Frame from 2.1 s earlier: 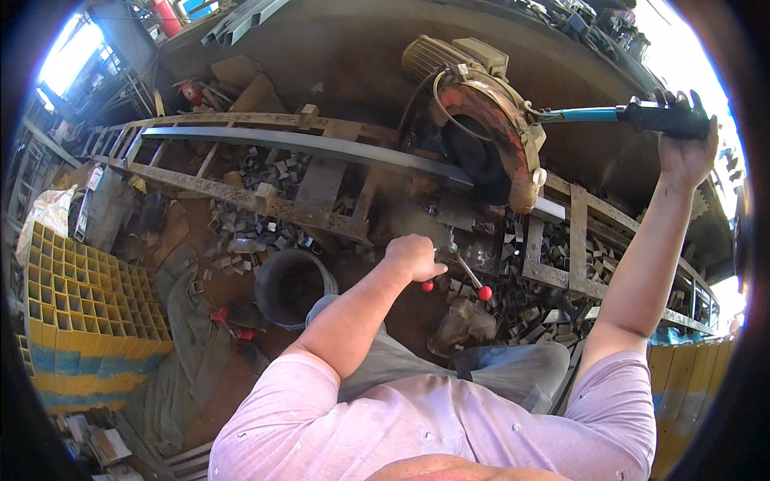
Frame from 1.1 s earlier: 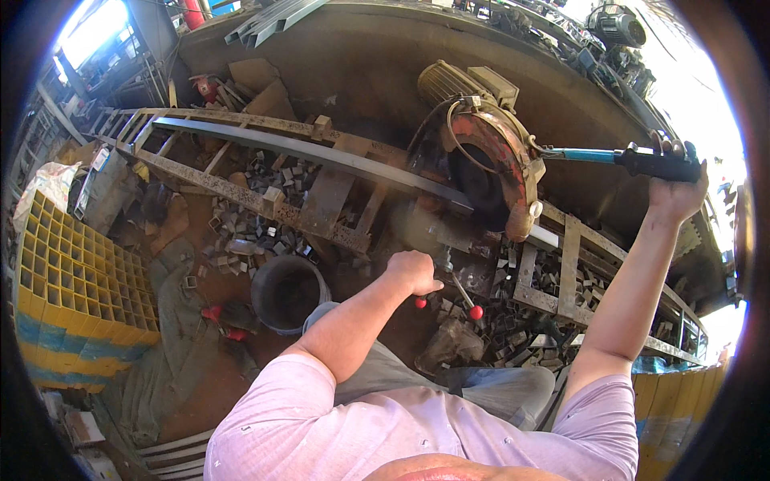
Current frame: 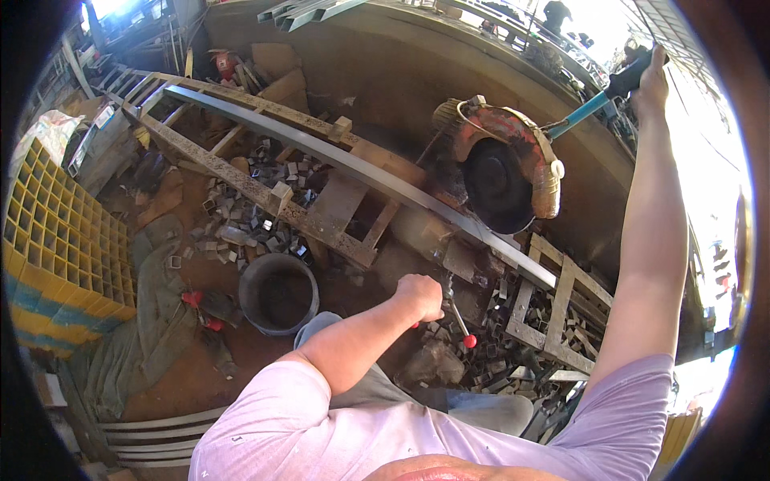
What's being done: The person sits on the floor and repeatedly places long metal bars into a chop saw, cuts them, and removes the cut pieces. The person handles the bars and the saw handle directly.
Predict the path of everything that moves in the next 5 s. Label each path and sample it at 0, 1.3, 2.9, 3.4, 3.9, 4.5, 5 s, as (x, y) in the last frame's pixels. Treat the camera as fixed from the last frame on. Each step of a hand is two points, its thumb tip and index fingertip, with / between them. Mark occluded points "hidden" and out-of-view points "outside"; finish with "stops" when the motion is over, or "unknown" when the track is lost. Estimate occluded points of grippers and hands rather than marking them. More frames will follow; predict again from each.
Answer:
long square metal tube: (325, 152) (325, 152) (325, 152) (325, 152) (325, 152) (324, 147) (336, 138)
short square metal tube offcut: (525, 263) (525, 263) (477, 445) (456, 452) hidden hidden hidden
left hand: (438, 318)/(426, 305) (393, 296)/(384, 288) (411, 347)/(409, 335) (278, 286)/(270, 284) (273, 357)/(261, 350) (389, 178)/(392, 179) (389, 159)/(389, 164)
right hand: (654, 50)/(636, 46) (436, 309)/(438, 318) (455, 446)/(459, 450) (452, 435)/(454, 437) (522, 415)/(523, 415) (549, 370)/(550, 364) (550, 361)/(552, 353)

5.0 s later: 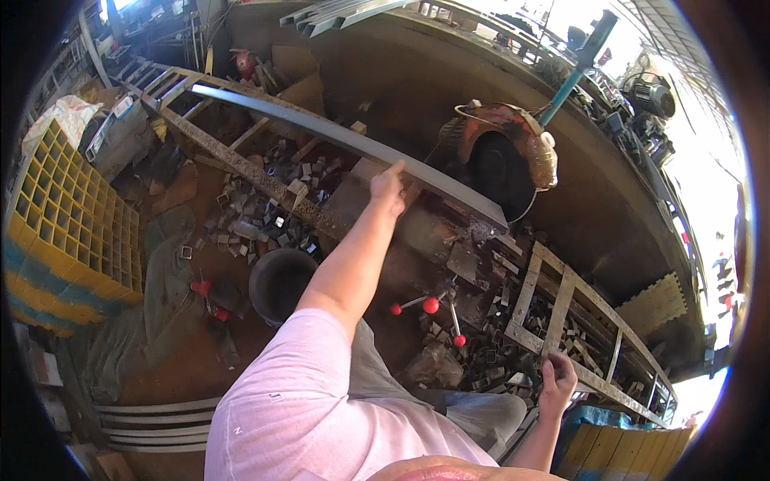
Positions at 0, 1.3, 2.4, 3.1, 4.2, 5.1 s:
long square metal tube: (351, 141) (422, 261) (377, 192) (288, 38) hidden hidden
long square metal tube: (159, 406) (159, 406) hidden hidden (217, 402) (216, 398)
left hand: (401, 164)/(400, 168) (395, 216)/(410, 217) (418, 298)/(363, 243) (214, 112)/(218, 111) (278, 400)/(266, 391) (303, 369)/(302, 364)
right hand: (546, 363)/(549, 356) (537, 456)/(559, 440) (362, 387)/(409, 349) (477, 396)/(488, 390) (471, 390)/(475, 379) (476, 377)/(481, 367)

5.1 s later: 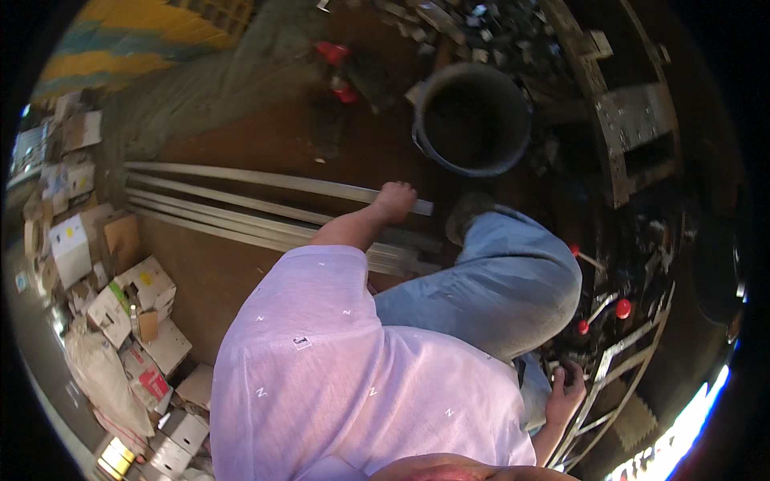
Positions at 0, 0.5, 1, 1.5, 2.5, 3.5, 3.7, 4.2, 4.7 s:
long square metal tube: (277, 180) (263, 168) (318, 245) (353, 304) (632, 262) (684, 191) (677, 180) (661, 167) (653, 119)
left hand: (405, 207)/(407, 200) (506, 209)/(509, 194) (226, 179)/(204, 187) (325, 195)/(335, 192) (656, 190)/(654, 202) (665, 179)/(651, 143) (664, 169)/(656, 136) (656, 164)/(667, 154) (651, 166)/(660, 146)
right hand: (560, 370)/(567, 362) (582, 362)/(588, 293) (658, 402)/(660, 376) (663, 406)/(670, 382) (551, 478)/(561, 478) (650, 344)/(649, 337) (649, 337)/(645, 331) (632, 347)/(648, 346) (628, 343)/(643, 333)

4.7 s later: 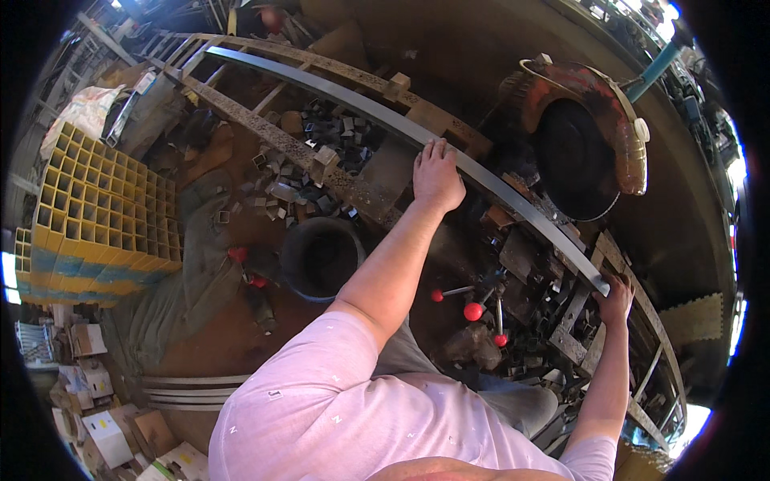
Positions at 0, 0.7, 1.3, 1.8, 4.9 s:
vise handwheel with three red knobs: (487, 297) (488, 287) (489, 282) (469, 274) (485, 281)
long square metal tube: (427, 139) (460, 161) (478, 169) (471, 172) (452, 158)
left hand: (454, 173)/(452, 149) (507, 360)/(501, 344) (491, 384)/(493, 369) (500, 355)/(498, 339) (481, 379)/(490, 362)
right hand: (598, 298)/(605, 276) (590, 289)/(599, 271) (586, 285)/(596, 267) (584, 287)/(594, 268) unknown

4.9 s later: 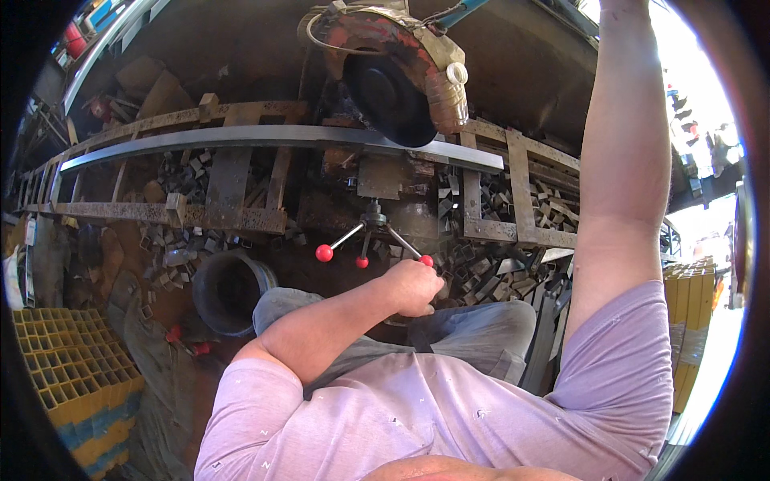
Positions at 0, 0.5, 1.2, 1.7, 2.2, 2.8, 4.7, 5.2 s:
chop saw head with blue handle: hidden hidden (399, 82) (404, 91) (409, 96) (407, 96) (394, 82) (383, 48)

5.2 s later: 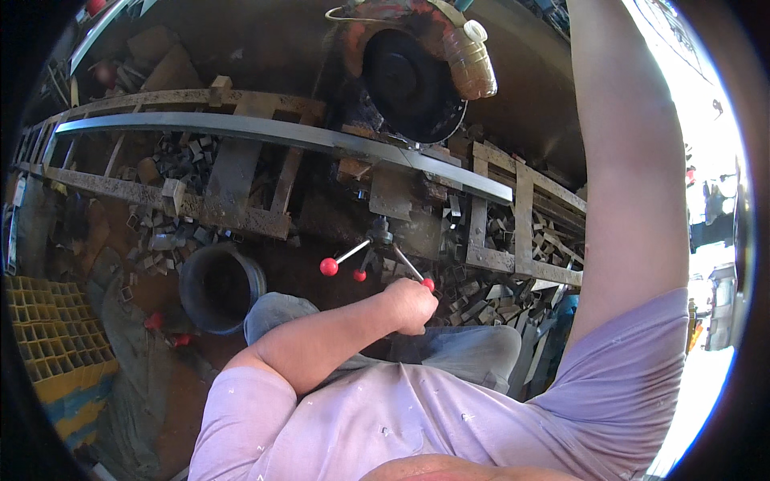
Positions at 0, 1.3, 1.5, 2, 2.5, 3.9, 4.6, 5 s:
long square metal tube: (247, 126) (247, 126) (247, 126) (247, 126) (247, 126) (237, 121) (225, 133) (207, 192)
short square metal tube offcut: (467, 179) (467, 179) (467, 179) (447, 171) (556, 293) hidden hidden hidden
left hand: (413, 329)/(414, 312) (340, 255)/(330, 245) (385, 262)/(377, 269) (420, 275)/(414, 292) (378, 316)/(373, 300) (260, 129)/(259, 130) (230, 117)/(240, 122) (250, 161)/(262, 155)

